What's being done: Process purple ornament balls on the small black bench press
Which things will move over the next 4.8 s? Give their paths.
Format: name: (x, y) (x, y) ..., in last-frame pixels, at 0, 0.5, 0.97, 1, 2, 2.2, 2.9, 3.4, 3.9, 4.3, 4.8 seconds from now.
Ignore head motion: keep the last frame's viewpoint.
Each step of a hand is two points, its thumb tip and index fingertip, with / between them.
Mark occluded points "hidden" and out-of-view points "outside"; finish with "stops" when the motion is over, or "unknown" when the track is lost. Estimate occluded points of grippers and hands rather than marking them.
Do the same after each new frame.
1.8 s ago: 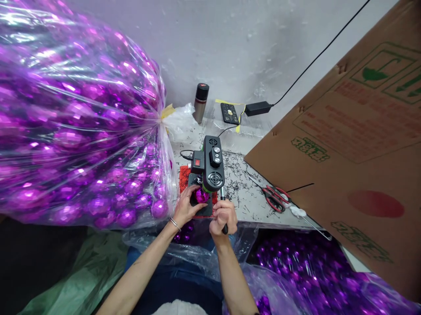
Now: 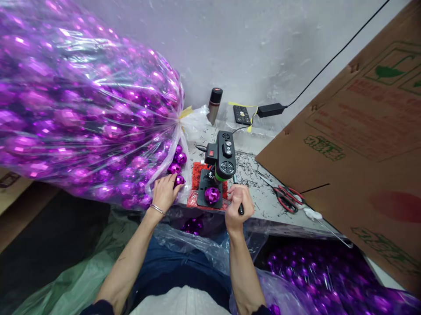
purple ornament ball: (178, 181) (177, 177) (188, 200) (188, 201) (192, 196) (194, 193) (205, 187) (211, 189) (208, 188) (212, 189) (213, 189)
black press lever handle: (241, 208) (240, 208) (244, 195) (244, 195) (244, 195) (244, 195) (244, 195) (244, 195) (244, 195) (244, 195) (241, 205)
clear plastic bag: (201, 241) (201, 241) (201, 241) (201, 241) (202, 241) (200, 249) (200, 243) (204, 238) stops
left hand: (181, 183)/(178, 176) (182, 176)/(177, 167) (183, 198)/(191, 199) (183, 198)/(192, 199) (192, 196)/(193, 184) (194, 192)/(195, 184) (211, 190)/(203, 179) (215, 196)/(210, 180) (212, 195)/(206, 180) (215, 196)/(211, 179) (216, 196)/(212, 180)
right hand: (237, 191)/(227, 201) (236, 193)/(226, 200) (215, 195)/(237, 183) (213, 195)/(235, 184) (176, 268)/(176, 266) (168, 298)/(161, 300) (195, 236)/(193, 229) (207, 234)/(203, 226) (219, 220)/(214, 212) (230, 213)/(227, 201) (232, 189)/(227, 192)

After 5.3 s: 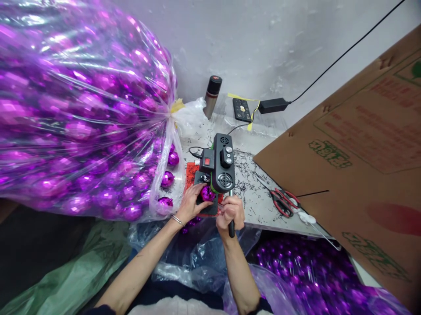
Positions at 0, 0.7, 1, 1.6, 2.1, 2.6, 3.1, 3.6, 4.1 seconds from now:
purple ornament ball: (167, 180) (167, 180) (167, 180) (171, 178) (193, 198) (203, 191) (207, 193) stops
black press lever handle: (232, 227) (229, 225) (249, 221) (241, 224) (241, 224) (240, 225) (238, 226) (232, 226) (231, 225)
left hand: (211, 202)/(207, 184) (212, 201)/(207, 184) (208, 213)/(205, 191) (178, 179)/(170, 167) (194, 198)/(194, 186) (206, 199)/(201, 184) (212, 200)/(206, 184) stops
right hand: (230, 211)/(221, 212) (229, 210)/(219, 212) (242, 195)/(231, 208) (237, 200)/(225, 210) (236, 200)/(224, 208) (235, 202)/(224, 209) (233, 203)/(222, 209) (229, 208)/(220, 210) (229, 209)/(218, 211)

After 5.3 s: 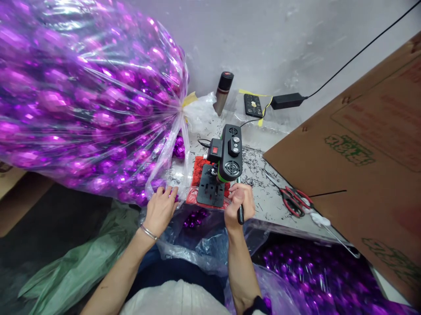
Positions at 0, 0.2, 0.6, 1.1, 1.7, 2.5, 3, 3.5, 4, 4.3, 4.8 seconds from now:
purple ornament ball: (169, 193) (170, 194) (184, 183) (201, 191) (204, 181) (214, 186) stops
black press lever handle: (241, 214) (240, 213) (240, 213) (240, 213) (252, 207) (247, 211) (237, 214) stops
left hand: (174, 200)/(177, 189) (174, 200)/(176, 187) (177, 176)/(184, 175) (200, 186)/(200, 183) (203, 177)/(199, 175) (220, 194)/(216, 178) stops
right hand: (240, 192)/(228, 200) (238, 191)/(227, 199) (239, 192)/(227, 200) (237, 192)/(226, 199) (246, 182)/(234, 194) (242, 187)/(231, 196) (236, 196)/(225, 199) stops

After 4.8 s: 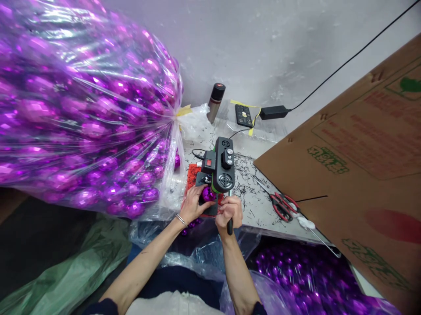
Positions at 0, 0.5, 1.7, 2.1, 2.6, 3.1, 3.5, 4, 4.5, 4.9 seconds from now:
purple ornament ball: (209, 195) (199, 232) hidden hidden hidden hidden hidden hidden hidden hidden
purple ornament ball: (176, 161) (176, 161) (184, 192) (201, 193) (209, 196) (209, 196) (209, 196) (210, 197) (204, 226) hidden
black press lever handle: (230, 224) (236, 225) (241, 223) (244, 222) (242, 224) (230, 225) (228, 225) (225, 224) (238, 226) (236, 226)
left hand: (213, 202)/(207, 185) (180, 189)/(182, 178) (186, 188)/(189, 185) (203, 195)/(196, 184) (211, 201)/(206, 185) (210, 202)/(206, 186) (211, 203)/(206, 186) (211, 201)/(206, 186) (194, 197)/(193, 186) (180, 152)/(183, 142)
right hand: (229, 207)/(219, 212) (233, 201)/(222, 211) (237, 198)/(226, 208) (239, 195)/(228, 206) (235, 198)/(225, 207) (228, 208)/(218, 209) (227, 209)/(218, 211) (226, 209)/(216, 211) (234, 201)/(223, 210) (232, 202)/(222, 211)

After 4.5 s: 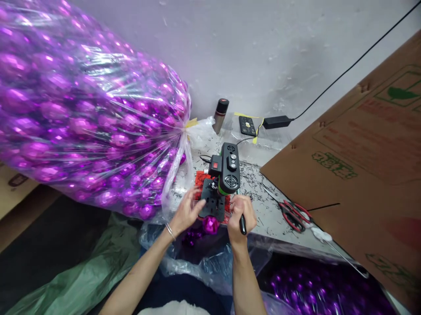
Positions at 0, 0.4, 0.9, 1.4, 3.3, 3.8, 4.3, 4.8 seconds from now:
purple ornament ball: hidden hidden (183, 159) (193, 184) hidden hidden hidden hidden
purple ornament ball: hidden hidden hidden hidden (180, 178) (195, 194) (206, 213) (212, 194)
black press lever handle: (243, 224) (241, 224) (241, 225) (242, 224) (247, 212) stops
left hand: (201, 201)/(200, 191) (189, 159)/(191, 150) (189, 164)/(185, 154) (193, 184)/(194, 177) (177, 190)/(179, 182) (192, 192)/(188, 180) (203, 221)/(201, 209) (211, 201)/(203, 190)

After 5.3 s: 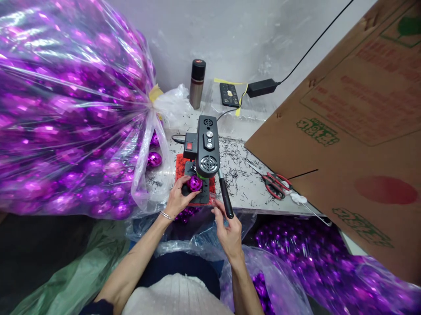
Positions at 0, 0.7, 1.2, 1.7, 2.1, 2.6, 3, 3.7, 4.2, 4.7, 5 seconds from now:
purple ornament ball: (195, 183) (196, 183) (196, 183) (196, 184) (194, 186) (187, 229) hidden hidden hidden hidden hidden
purple ornament ball: (154, 159) (154, 159) (154, 159) (154, 159) (154, 159) (163, 166) (171, 171) (196, 180) (200, 184) stops
black press lever handle: (226, 199) (226, 210) (218, 212) (218, 212) (223, 212) (224, 212) (225, 212) (229, 207) (223, 212) (217, 213) (217, 212)
left hand: (198, 191)/(191, 178) (202, 190)/(198, 179) (202, 191)/(198, 178) (203, 190)/(198, 178) (204, 191)/(198, 179) (157, 160)/(161, 154) (172, 170)/(170, 160) (200, 188)/(193, 175) (202, 191)/(196, 177) stops
right hand: (218, 211)/(213, 202) (218, 197)/(212, 198) (218, 200)/(209, 203) (219, 200)/(209, 203) (223, 192)/(212, 201) (221, 190)/(210, 201) (222, 190)/(211, 201) (225, 183)/(214, 197) (220, 192)/(210, 200) (217, 198)/(207, 201) (217, 198)/(208, 201)

